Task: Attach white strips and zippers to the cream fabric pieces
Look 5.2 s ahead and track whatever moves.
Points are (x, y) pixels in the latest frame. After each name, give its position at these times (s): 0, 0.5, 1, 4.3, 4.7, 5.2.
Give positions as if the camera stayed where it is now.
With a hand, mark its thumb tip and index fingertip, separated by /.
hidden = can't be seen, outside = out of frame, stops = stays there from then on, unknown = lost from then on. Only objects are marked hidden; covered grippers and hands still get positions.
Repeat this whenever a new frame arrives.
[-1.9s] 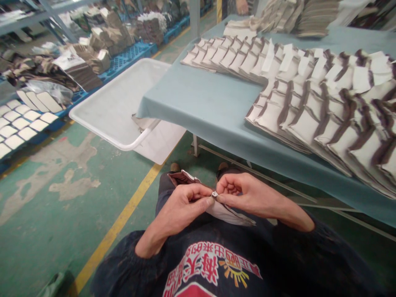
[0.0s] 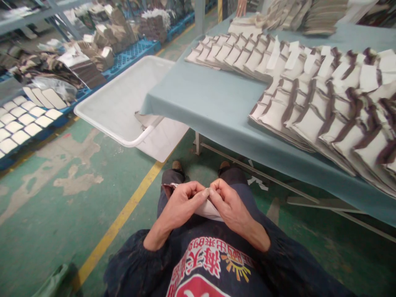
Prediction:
cream fabric piece with maroon lining: (206, 209) (204, 202) (205, 211) hidden (208, 187) (192, 172)
white strip: hidden hidden hidden (226, 66) (211, 174) (214, 181)
left hand: (210, 191)/(203, 202) (202, 184)/(203, 197) (204, 183)/(203, 199) unknown
right hand: (208, 190)/(214, 198) (208, 195)/(211, 203) (212, 211)/(217, 212) (222, 61)/(237, 85) (209, 177)/(227, 191) (225, 177)/(230, 175)

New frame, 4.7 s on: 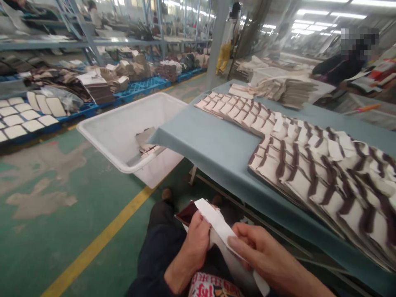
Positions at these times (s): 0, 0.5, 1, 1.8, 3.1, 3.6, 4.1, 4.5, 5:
cream fabric piece with maroon lining: (217, 243) (200, 221) (201, 230) (223, 254) (213, 253) (216, 257) (220, 264) (220, 266) (215, 263)
white strip: (222, 229) (222, 236) (226, 251) (242, 260) (227, 260) (227, 260) (229, 262) (231, 266) (233, 272)
left hand: (216, 211)/(217, 216) (226, 233)/(228, 238) (232, 252)/(232, 263) (237, 228)/(226, 246) (221, 225)/(216, 240) (224, 244)/(219, 240) (224, 247)/(219, 244) (224, 249)/(220, 247) (222, 240)/(222, 247)
right hand: (222, 234)/(237, 253) (236, 235)/(239, 231) (219, 235)/(213, 232) (237, 243)/(234, 249) (225, 232)/(224, 235) (224, 235)/(223, 236) (223, 239)/(223, 239) (223, 243)/(224, 245) (226, 241)/(226, 248)

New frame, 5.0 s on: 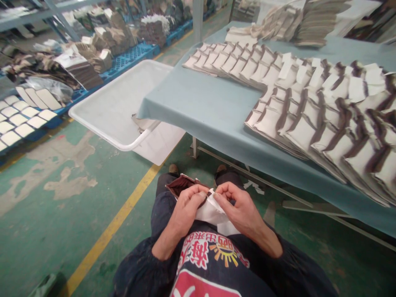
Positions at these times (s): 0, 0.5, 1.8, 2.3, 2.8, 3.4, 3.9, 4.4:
cream fabric piece with maroon lining: (204, 211) (204, 213) hidden (207, 211) (207, 217) (206, 218) (202, 219) (204, 224)
white strip: (220, 216) (220, 217) hidden (221, 217) (223, 230) (223, 228) (221, 232) (222, 233)

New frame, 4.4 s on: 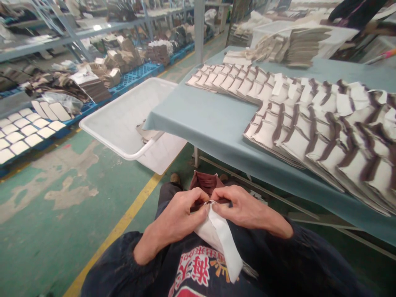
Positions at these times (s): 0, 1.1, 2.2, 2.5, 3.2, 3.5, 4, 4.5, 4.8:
cream fabric piece with maroon lining: (208, 231) (208, 230) (213, 199) (214, 200) (207, 205) (210, 204) (208, 226) (217, 214) (228, 218)
white strip: (226, 240) (227, 246) (220, 254) (223, 262) (219, 258) (227, 257) (181, 235) hidden hidden
left hand: (206, 206)/(206, 211) (206, 214)/(215, 211) (213, 222)/(200, 229) (221, 232)/(194, 237) (201, 226)/(191, 234) (203, 218)/(193, 228) (178, 187)/(155, 204) (202, 169)/(193, 170) (219, 182)/(218, 183)
right hand: (215, 207)/(218, 212) (217, 213)/(218, 215) (214, 221)/(213, 227) (213, 226)/(217, 234) (205, 225)/(220, 228) (198, 217)/(220, 225) (224, 190)/(233, 197) (226, 176)/(242, 184) (223, 177)/(243, 185)

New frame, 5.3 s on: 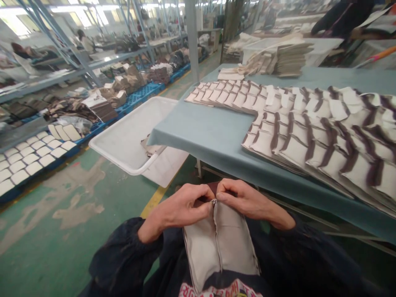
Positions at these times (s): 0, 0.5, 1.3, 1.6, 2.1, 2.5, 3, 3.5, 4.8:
cream fabric piece with maroon lining: (219, 238) (214, 230) (213, 241) (211, 241) (211, 241) (210, 242) (210, 239) (212, 237) (206, 246)
left hand: (209, 204)/(210, 207) (218, 192)/(213, 199) (214, 201)/(208, 209) (208, 202)/(206, 209) (210, 206)/(205, 211) (204, 201)/(204, 206) (208, 198)/(204, 204) (201, 203)/(206, 206) (208, 221)/(199, 222)
right hand: (215, 195)/(225, 201) (213, 196)/(223, 192) (213, 198)/(220, 203) (211, 199)/(214, 200) (216, 195)/(215, 201) (212, 194)/(211, 196) (208, 202)/(212, 203) (210, 205)/(214, 207) (212, 218)/(211, 224)

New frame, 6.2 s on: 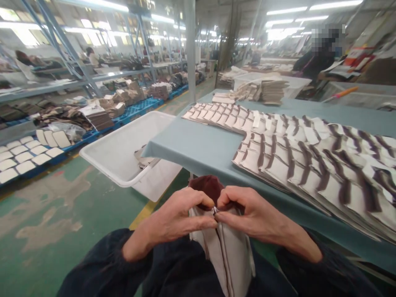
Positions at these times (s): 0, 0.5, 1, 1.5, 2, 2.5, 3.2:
cream fabric piece with maroon lining: (222, 243) (219, 259) (214, 256) stops
left hand: (219, 224)/(211, 215) (207, 224)/(208, 228) (202, 222)/(208, 224) (199, 220)/(199, 231) (198, 222)/(201, 228) (208, 226)/(198, 234) (205, 223)/(199, 229)
right hand: (217, 213)/(223, 215) (214, 221)/(216, 223) (211, 220)/(213, 225) (213, 222)/(213, 227) (208, 219)/(213, 227) (207, 224)/(209, 228) (211, 217)/(211, 223)

